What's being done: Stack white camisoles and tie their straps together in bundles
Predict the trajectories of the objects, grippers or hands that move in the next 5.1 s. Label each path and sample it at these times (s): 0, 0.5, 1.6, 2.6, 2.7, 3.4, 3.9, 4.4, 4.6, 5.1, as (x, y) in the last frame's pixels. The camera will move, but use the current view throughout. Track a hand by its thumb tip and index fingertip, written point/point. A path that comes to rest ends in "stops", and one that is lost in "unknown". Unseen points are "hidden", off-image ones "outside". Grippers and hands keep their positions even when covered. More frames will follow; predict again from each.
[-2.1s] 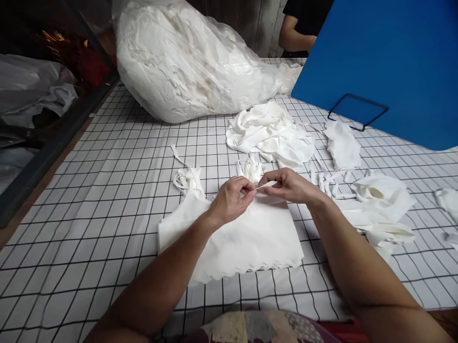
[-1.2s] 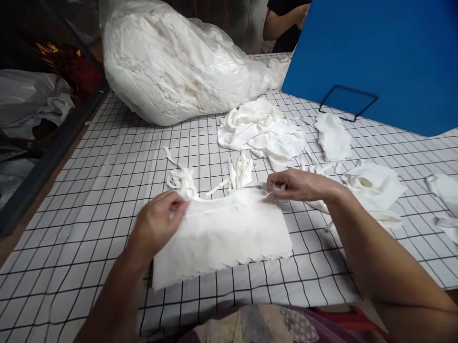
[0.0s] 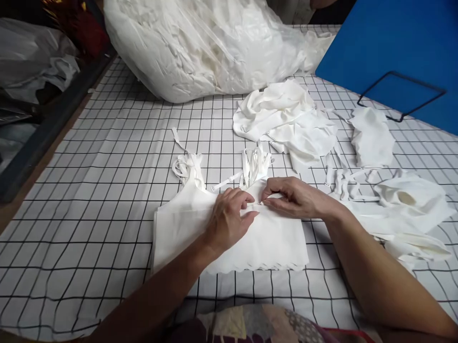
white scalloped camisole: (236, 243) (238, 246) (234, 240) (224, 244) (222, 253) (222, 253) (217, 245) (211, 245) (214, 245) (220, 239)
left hand: (254, 212)/(253, 206) (256, 211)/(255, 212) (256, 213)/(255, 206) (265, 216)/(265, 193) (265, 216)/(265, 192) (216, 218)/(219, 195) stops
right hand: (269, 203)/(266, 203) (267, 208)/(264, 209) (264, 151)/(260, 144) (260, 153)/(262, 142) (255, 157)/(254, 140) (239, 179)/(236, 168) (183, 165)/(191, 167) (187, 169)/(191, 164) (184, 157)/(191, 161) (185, 132)/(195, 133)

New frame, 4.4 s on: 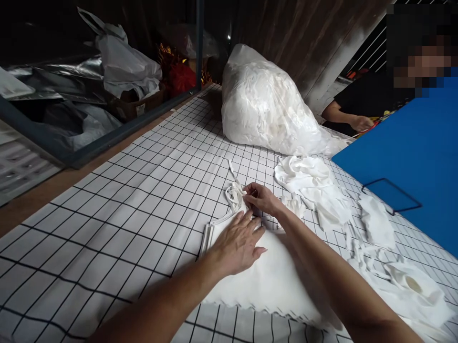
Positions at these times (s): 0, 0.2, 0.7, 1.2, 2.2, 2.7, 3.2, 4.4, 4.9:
left hand: (268, 249)/(267, 229) (268, 249)/(267, 229) (267, 249)/(267, 229) (267, 248)/(267, 229) (268, 249)/(267, 229) (261, 219)/(265, 223) (259, 217)/(254, 222) (256, 219)/(256, 223) (252, 219)/(253, 220)
right hand: (245, 196)/(246, 192) (244, 186)/(246, 190) (250, 168)/(256, 170) (297, 242)/(297, 219) (260, 140)/(256, 143) (264, 200)/(250, 192) (261, 210)/(252, 201) (264, 204)/(257, 197) (257, 216)/(255, 217)

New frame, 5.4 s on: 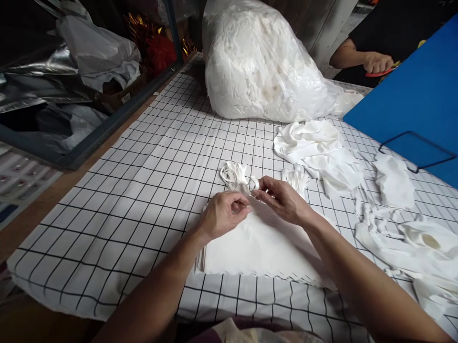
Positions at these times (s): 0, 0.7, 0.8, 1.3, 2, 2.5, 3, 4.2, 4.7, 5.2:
white scalloped camisole: (258, 242) (257, 246) (258, 246) (258, 247) (262, 249) (257, 245) (296, 270) stops
white scalloped camisole: (428, 279) (428, 279) (428, 279) (428, 279) (428, 279) (428, 279) (428, 279) (354, 246) (303, 244) (294, 247)
left hand: (250, 210)/(249, 207) (250, 217)/(248, 217) (250, 217)/(248, 217) (250, 217)/(247, 218) (250, 218)/(243, 219) (244, 210)/(240, 208) (252, 224)/(262, 202) unknown
right hand: (254, 195)/(262, 199) (258, 210)/(261, 214) (258, 210)/(262, 214) (256, 212)/(262, 216) (245, 166)/(248, 165) (238, 163)/(241, 162) (294, 246)/(296, 217) outside (412, 279)/(392, 273) (351, 241)/(348, 244)

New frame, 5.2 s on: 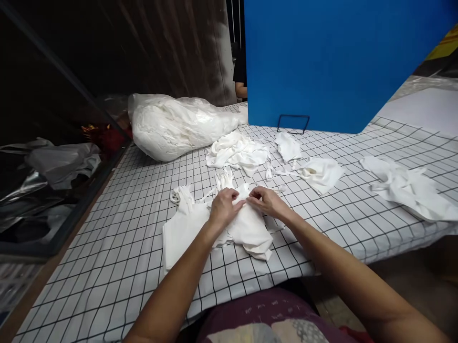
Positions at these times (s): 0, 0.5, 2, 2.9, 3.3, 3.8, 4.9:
white scalloped camisole: (247, 224) (235, 209) (231, 230) (232, 226) (234, 229) (232, 232) (170, 139)
left hand: (242, 200)/(238, 198) (218, 180)/(213, 182) (159, 212)/(155, 213) (188, 249)/(185, 254) (192, 248)/(186, 255) (178, 254)/(171, 264) (91, 111)/(88, 113)
right hand: (248, 197)/(252, 200) (263, 215)/(260, 217) (282, 225)/(270, 218) (280, 246)/(275, 244) (277, 246)/(285, 248) (274, 241)/(286, 246) (208, 96)/(210, 95)

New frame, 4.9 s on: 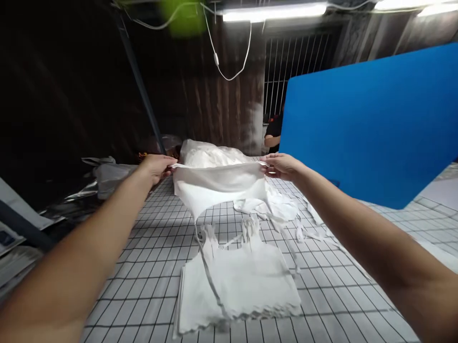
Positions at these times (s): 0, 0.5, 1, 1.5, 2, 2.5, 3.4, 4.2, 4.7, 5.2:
white scalloped camisole: (220, 183) (218, 199) (232, 257) (235, 277) (235, 277) (235, 277) (244, 271) (237, 267) (228, 180) (231, 231)
left hand: (179, 156)/(177, 157) (184, 190)/(182, 190) (190, 274)/(184, 274) (266, 294)/(267, 281) (296, 315)/(290, 281) (294, 316)/(289, 279) (234, 278)/(235, 277) (188, 274)/(181, 280) (181, 180)/(189, 178) (189, 231)/(192, 227)
right hand: (262, 159)/(264, 159) (255, 181)/(257, 180) (277, 250)/(281, 250) (280, 260)/(279, 253) (272, 249)/(271, 249) (267, 242)/(266, 244) (284, 270)/(293, 278) (287, 260)/(297, 273) unknown

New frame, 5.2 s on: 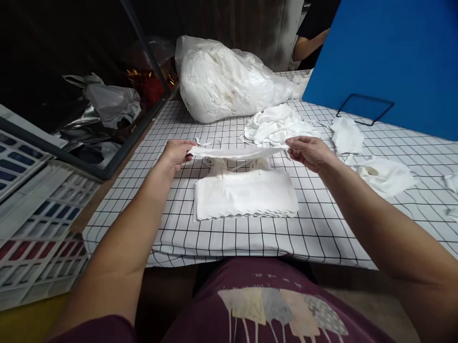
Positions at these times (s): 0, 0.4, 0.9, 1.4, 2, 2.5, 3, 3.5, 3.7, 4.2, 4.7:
white scalloped camisole: (240, 153) (244, 190) (243, 193) (244, 194) (244, 194) (245, 202) (233, 186) (239, 197) (238, 198) (239, 197) (236, 195)
left hand: (195, 151)/(198, 148) (201, 204)/(201, 201) (205, 195)/(203, 191) (223, 205)/(219, 185) (236, 176)/(233, 165) (237, 176)/(233, 167) (237, 177)/(234, 168) (223, 165)/(230, 166) (223, 162)/(231, 169) (228, 166)/(231, 165) (223, 166)/(222, 167)
right hand: (284, 144)/(289, 146) (293, 198)/(295, 199) (291, 191)/(291, 185) (278, 194)/(282, 177) (234, 152)/(236, 155) (210, 151)/(213, 151) (208, 114)/(209, 110) (238, 168)/(228, 168) (236, 169)/(224, 169) (233, 160)/(232, 158) (221, 156)/(220, 150)

